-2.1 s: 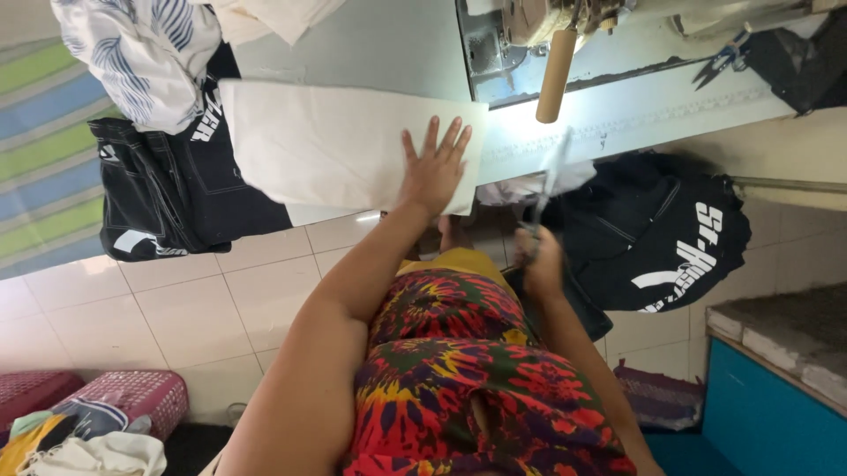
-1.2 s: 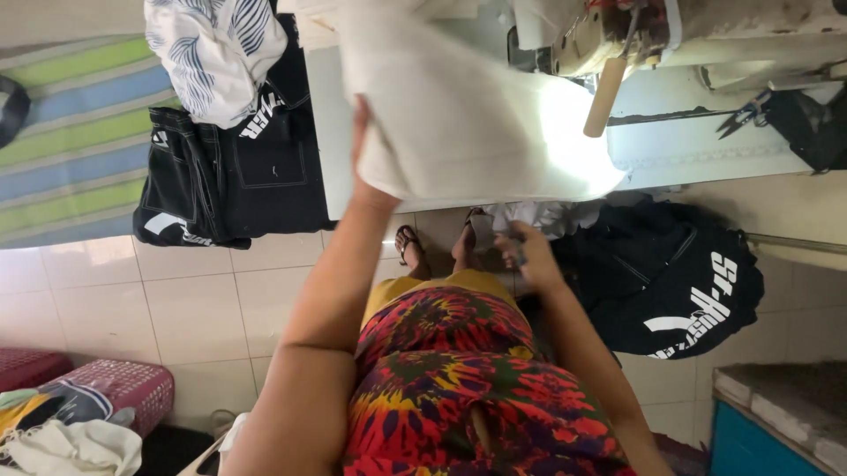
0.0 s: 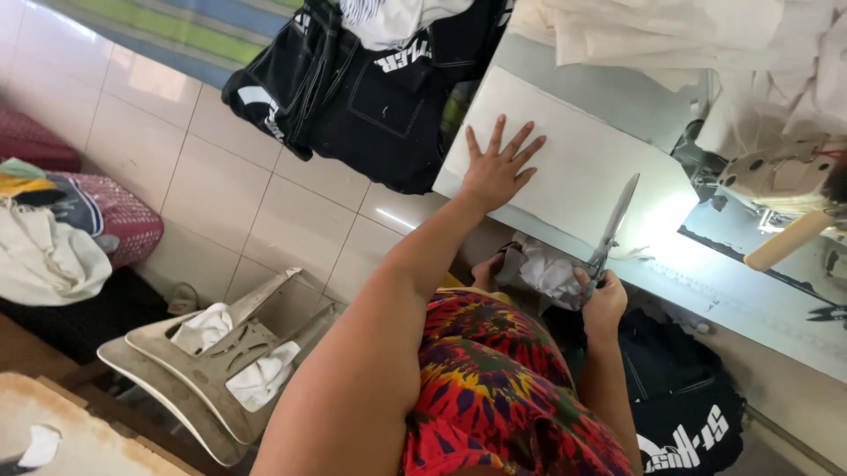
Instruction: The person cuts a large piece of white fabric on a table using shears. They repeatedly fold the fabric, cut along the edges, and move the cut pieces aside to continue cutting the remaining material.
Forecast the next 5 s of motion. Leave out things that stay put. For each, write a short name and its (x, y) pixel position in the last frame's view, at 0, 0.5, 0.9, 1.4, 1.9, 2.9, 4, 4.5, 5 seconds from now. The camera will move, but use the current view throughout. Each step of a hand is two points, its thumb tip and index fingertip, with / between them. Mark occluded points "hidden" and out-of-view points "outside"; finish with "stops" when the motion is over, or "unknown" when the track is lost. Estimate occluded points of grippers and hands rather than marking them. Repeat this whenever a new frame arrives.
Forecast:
large metal shears: (606, 246) (606, 247) (593, 327) (600, 300) (605, 301) (597, 293) (592, 281) (595, 272) (595, 270)
stack of white fabric pieces: (569, 165) (571, 171) (573, 165) (574, 169) (576, 167) (567, 169) (550, 185) (541, 193) (533, 199)
left hand: (535, 170)/(545, 139) (531, 171)/(542, 140) (595, 210)/(623, 195) (608, 224)/(628, 204) (608, 238)/(630, 204) (612, 249)/(633, 204) (613, 230)/(633, 205) (604, 243)/(623, 220) (591, 255)/(611, 234)
right hand: (575, 268)/(589, 289) (579, 269)/(599, 288) (571, 361)/(564, 363) (582, 320)/(578, 333) (586, 323)/(585, 338) (571, 317)/(574, 332) (567, 298)/(561, 311) (571, 289)/(562, 300) (569, 289)/(564, 302)

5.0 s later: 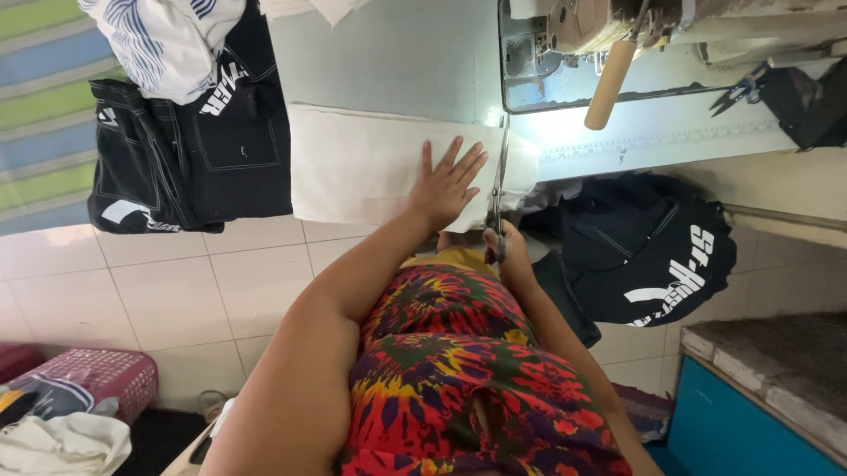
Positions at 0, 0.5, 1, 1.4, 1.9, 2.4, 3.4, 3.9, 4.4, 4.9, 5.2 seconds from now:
large metal shears: (498, 194) (584, 214) (609, 157) (641, 105) (640, 117) stops
stack of white fabric pieces: (400, 168) (391, 131) (357, 104) (396, 91) outside stops
white fabric piece: hidden hidden hidden hidden hidden outside (453, 99) (466, 126) (494, 116) (547, 95) (523, 93)
left hand: (479, 188)/(486, 156) (502, 168)/(491, 118) (319, 116)/(298, 103) (383, 90)/(356, 71) outside outside (419, 87)/(415, 92) (334, 173)/(302, 165) (404, 144)/(400, 117) outside outside
right hand: (482, 227)/(488, 239) (552, 232)/(553, 244) (575, 182)/(601, 187) (603, 133)/(633, 105) (591, 117)/(600, 94) (587, 116)/(595, 96) (503, 128)/(508, 104) (574, 165)/(572, 152) (545, 137)/(559, 108) (583, 116)/(609, 95) (577, 120)/(601, 96)

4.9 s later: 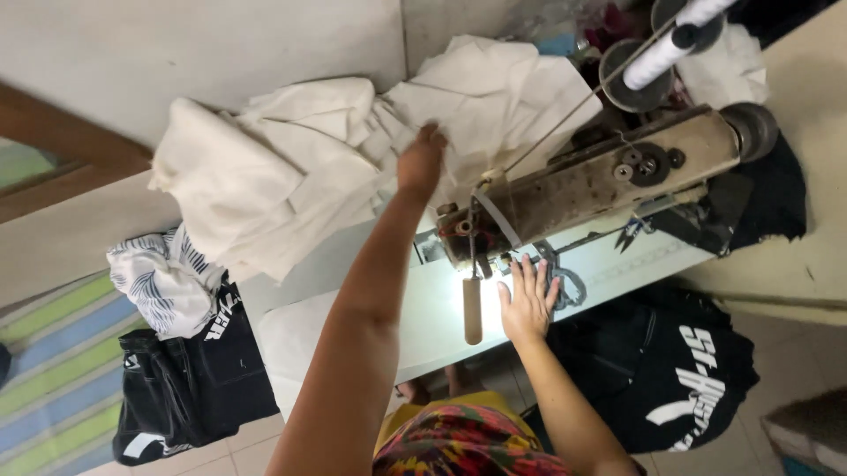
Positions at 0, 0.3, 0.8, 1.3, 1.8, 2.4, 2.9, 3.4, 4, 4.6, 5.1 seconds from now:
white fabric piece: (421, 321) (404, 321) (294, 440) (294, 440) (294, 440) hidden hidden hidden hidden hidden hidden
white fabric piece: (457, 145) (424, 154) (359, 299) (253, 313) (280, 332) (396, 313) (399, 308) (397, 320) (396, 325) (421, 318) (421, 318)
white fabric piece: hidden hidden hidden hidden hidden hidden hidden hidden hidden (453, 146) (357, 273)
left hand: (441, 150)/(443, 138) (383, 206)/(386, 206) (326, 362)/(325, 347) (92, 404)/(90, 396) (94, 417)/(101, 412) (273, 405)/(259, 391) (283, 400)/(271, 394) (310, 386)/(301, 359) (279, 350)/(263, 329) (448, 164)/(441, 170) (318, 301)/(345, 302)
right hand: (498, 286)/(514, 263) (496, 288)/(510, 264) (393, 341)/(386, 333) (354, 310)/(347, 315) (373, 316)/(381, 312) (480, 341)/(489, 323) (479, 334)/(488, 314) (486, 337)/(495, 316) (468, 298)/(475, 268) (514, 324)/(512, 307) (439, 356)/(433, 350)

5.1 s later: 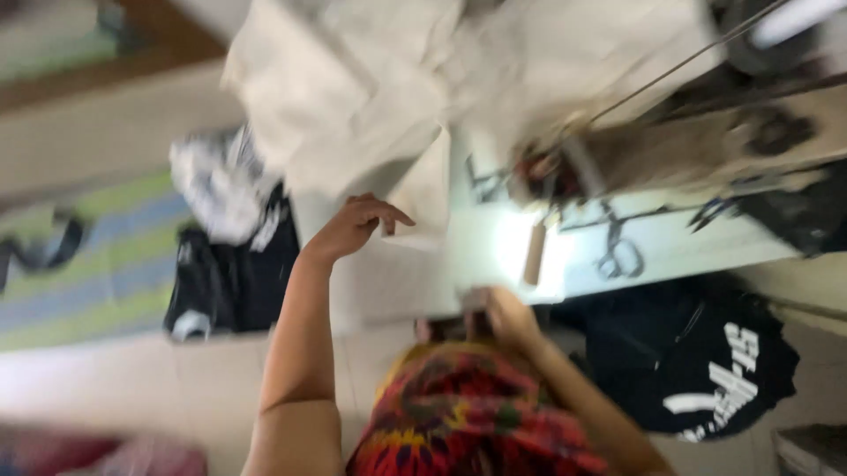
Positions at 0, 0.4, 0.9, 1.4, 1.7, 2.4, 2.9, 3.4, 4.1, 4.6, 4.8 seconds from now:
white fabric piece: (421, 198) (379, 225) (381, 242) (426, 237) (434, 242) (442, 247) (445, 249) (440, 258) (432, 266) stops
white fabric piece: hidden hidden hidden hidden hidden hidden hidden hidden hidden (518, 86) (438, 139)
left hand: (377, 220)/(405, 224) (377, 281)/(389, 268) (349, 219)/(347, 223) (271, 310)/(259, 301) (309, 316)/(310, 296) (313, 322)/(312, 307) (319, 325)/(318, 305) (349, 293)/(345, 265) (481, 133)/(484, 124) (487, 64)/(489, 60) (406, 160)/(408, 156)
right hand: (484, 299)/(478, 292) (420, 210)/(423, 206) (351, 232)/(356, 234) (504, 292)/(528, 268) (499, 287)/(502, 274) (514, 300)/(526, 279) (521, 298)/(534, 278) (543, 288)/(546, 275) (504, 260)/(511, 233) (517, 266)/(514, 244) (506, 261)/(519, 236)

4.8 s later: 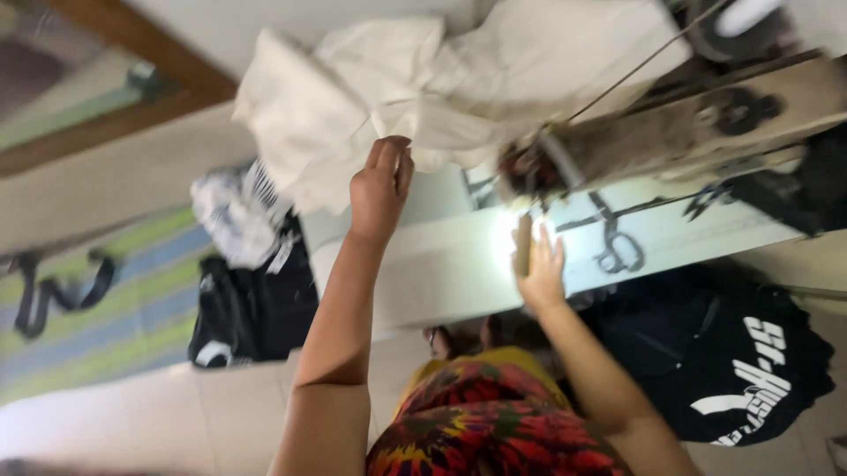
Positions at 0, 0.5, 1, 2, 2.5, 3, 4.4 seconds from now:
white fabric piece: (430, 132) (309, 322) (318, 292) (383, 272) (427, 276) stops
left hand: (403, 155)/(404, 151) (299, 300)/(295, 303) (221, 306)/(218, 302) (281, 324)/(276, 309) (321, 331)/(315, 312) (326, 324)/(318, 301) (412, 298)/(413, 274)
right hand: (511, 254)/(522, 230) (352, 278)/(351, 274) (394, 236)/(372, 241) (508, 297)/(525, 263) (537, 296)/(561, 275) (526, 299)/(548, 274) (529, 292)/(540, 274)

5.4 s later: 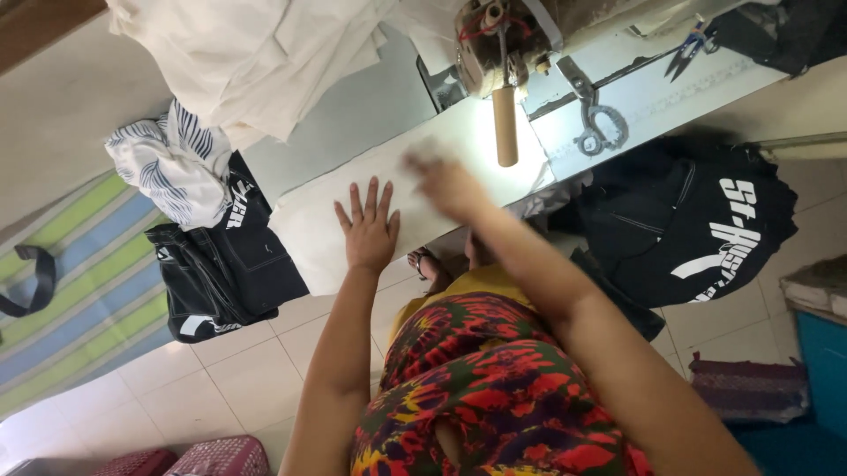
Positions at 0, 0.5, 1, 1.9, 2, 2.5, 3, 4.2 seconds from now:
large metal shears: (589, 103) (585, 113) (540, 266) (507, 262) (504, 256) (494, 250) (490, 238) (486, 223)
white fabric piece: (410, 192) (409, 191) (394, 191) (386, 197) (384, 198) (386, 201) (386, 200) (377, 213)
left hand: (397, 213)/(390, 185) (397, 202)/(394, 172) (437, 193)/(436, 163) (468, 211)/(453, 167) (468, 214)/(454, 169) (470, 224)/(454, 176) (455, 194)/(447, 162) (448, 210)/(445, 179)
right hand: (418, 180)/(417, 182) (589, 156)/(596, 143) (545, 306)/(546, 303) (509, 300)/(527, 305) (509, 292)/(518, 300) (495, 285)/(508, 292) (492, 281)/(499, 282) (483, 250)/(491, 262)

